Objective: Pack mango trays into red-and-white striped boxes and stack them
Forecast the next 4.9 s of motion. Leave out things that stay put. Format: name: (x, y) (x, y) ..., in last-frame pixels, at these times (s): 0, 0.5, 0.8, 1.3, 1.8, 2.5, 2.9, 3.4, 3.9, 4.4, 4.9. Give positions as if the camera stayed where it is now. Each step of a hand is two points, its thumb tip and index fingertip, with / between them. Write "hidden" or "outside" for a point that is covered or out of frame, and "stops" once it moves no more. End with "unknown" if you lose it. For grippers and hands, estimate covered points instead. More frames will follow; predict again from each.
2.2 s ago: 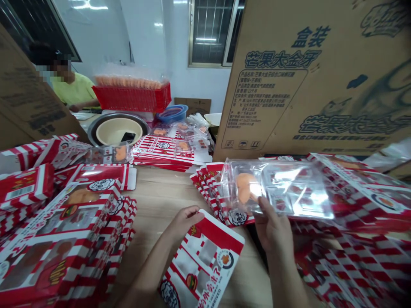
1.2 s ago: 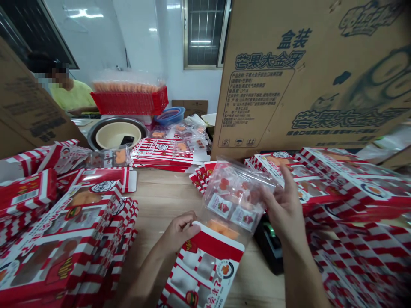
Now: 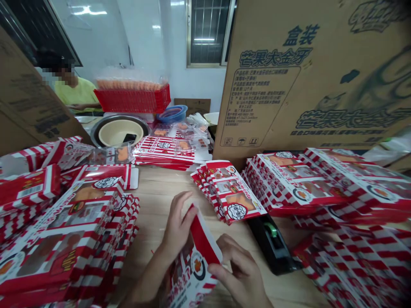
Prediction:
red-and-white striped box: (193, 261) (190, 251) (200, 240) (206, 241) (203, 245) (203, 250) (197, 256) (195, 256) (201, 253) (198, 256) (204, 246)
left hand: (193, 211)/(194, 199) (168, 240)/(157, 217) (173, 229)/(174, 223) (184, 232)/(179, 209) (183, 236)/(193, 226) (179, 243)/(183, 267) (178, 253)/(187, 249) (181, 259)/(191, 253) (184, 264)/(192, 257) (189, 263)/(193, 246) (185, 255)/(192, 251)
right hand: (213, 260)/(219, 272) (218, 234)/(224, 220) (224, 232)/(222, 220) (228, 238)/(230, 218) (228, 244)/(216, 227) (212, 268)/(211, 272) (209, 262)/(206, 260) (202, 261)/(195, 258) (217, 261)/(214, 261) (222, 268)/(210, 261) (226, 252)/(223, 247)

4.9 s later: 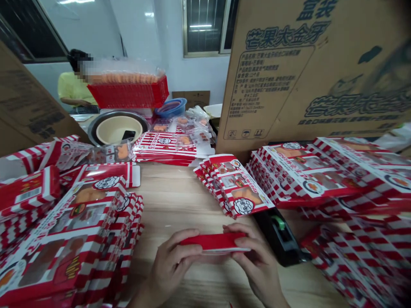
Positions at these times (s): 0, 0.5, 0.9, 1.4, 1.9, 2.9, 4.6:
red-and-white striped box: (215, 246) (216, 249) (261, 283) (255, 258) (263, 264) (266, 276) (173, 200)
left hand: (195, 255)/(203, 251) (198, 260)/(205, 261) (225, 289)/(251, 289) (234, 269)/(245, 268) (245, 267)/(247, 271) (252, 280)/(272, 267) (237, 210)/(246, 195)
right hand: (238, 251)/(235, 246) (292, 242)/(286, 233) (310, 253)/(303, 257) (302, 263)/(301, 271) (304, 263)/(304, 273) (273, 281)/(267, 304) outside/(362, 304)

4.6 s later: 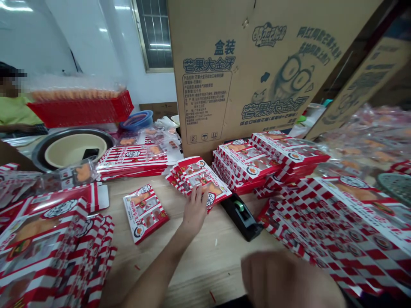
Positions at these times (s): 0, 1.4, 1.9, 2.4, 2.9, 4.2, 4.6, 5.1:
red-and-white striped box: (204, 181) (189, 237) (190, 236) (190, 238) (192, 239) (207, 240) (180, 235) (149, 202)
left hand: (205, 204)/(209, 190) (173, 233)/(180, 234) (173, 238)/(179, 232) (172, 247)/(180, 244) (175, 241)/(179, 243) (197, 251)/(204, 245) (161, 251)/(171, 225) (168, 231)/(174, 222)
right hand: (279, 246)/(260, 237) (211, 234)/(205, 241) (198, 233)/(197, 230) (202, 254)/(193, 245) (249, 218)/(245, 215) (212, 238)/(237, 218) (216, 233)/(216, 224) (207, 206)/(202, 198)

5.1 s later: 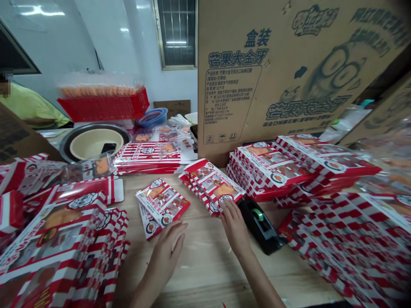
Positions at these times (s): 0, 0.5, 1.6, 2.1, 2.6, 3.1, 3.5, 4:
red-and-white striped box: (215, 184) (207, 212) (215, 237) (217, 243) (213, 252) (210, 252) (207, 256) (209, 261)
left hand: (182, 234)/(188, 225) (179, 217)/(171, 198) (187, 233)/(201, 220) (196, 251)/(216, 264) (203, 266)/(214, 262) (186, 257)/(180, 252) (186, 265)/(189, 259) (184, 278)/(184, 274)
right hand: (223, 211)/(217, 202) (251, 249)/(246, 235) (244, 243)/(241, 227) (235, 249)/(241, 256) (235, 253)/(235, 257) (221, 253)/(218, 254) (203, 257)/(198, 250) (198, 268)/(191, 272)

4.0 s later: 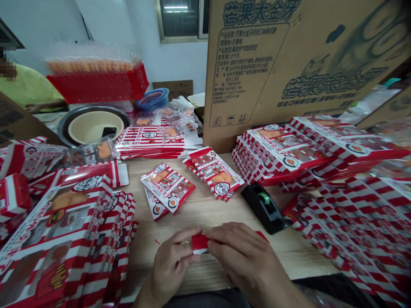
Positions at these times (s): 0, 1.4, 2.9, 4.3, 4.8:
red-and-white striped box: (225, 243) (228, 231) (238, 232) (172, 179) (171, 181)
red-and-white striped box: (216, 172) (216, 172) (216, 172) (217, 172) (218, 185)
left hand: (195, 256)/(195, 253) (205, 236)/(215, 240) (228, 242)/(227, 238) (169, 210)/(174, 193) (182, 193)/(174, 176)
right hand: (211, 248)/(203, 252) (256, 236)/(252, 234) (295, 224)/(286, 228) (223, 198)/(221, 185) (258, 218)/(254, 205)

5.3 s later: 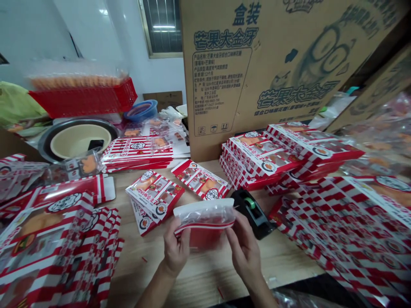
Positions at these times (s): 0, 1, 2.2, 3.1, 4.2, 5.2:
red-and-white striped box: (205, 224) (207, 247) (203, 252) (210, 239) (219, 244) (142, 186)
left hand: (185, 231)/(178, 220) (187, 242)/(196, 267) (187, 252)/(188, 253) (192, 241)/(200, 240) (209, 253)/(210, 251) (158, 217)/(162, 200)
right hand: (229, 227)/(229, 211) (217, 251)/(216, 247) (220, 285)/(210, 273) (262, 222)/(254, 219) (261, 247)/(255, 232) (212, 204)/(206, 195)

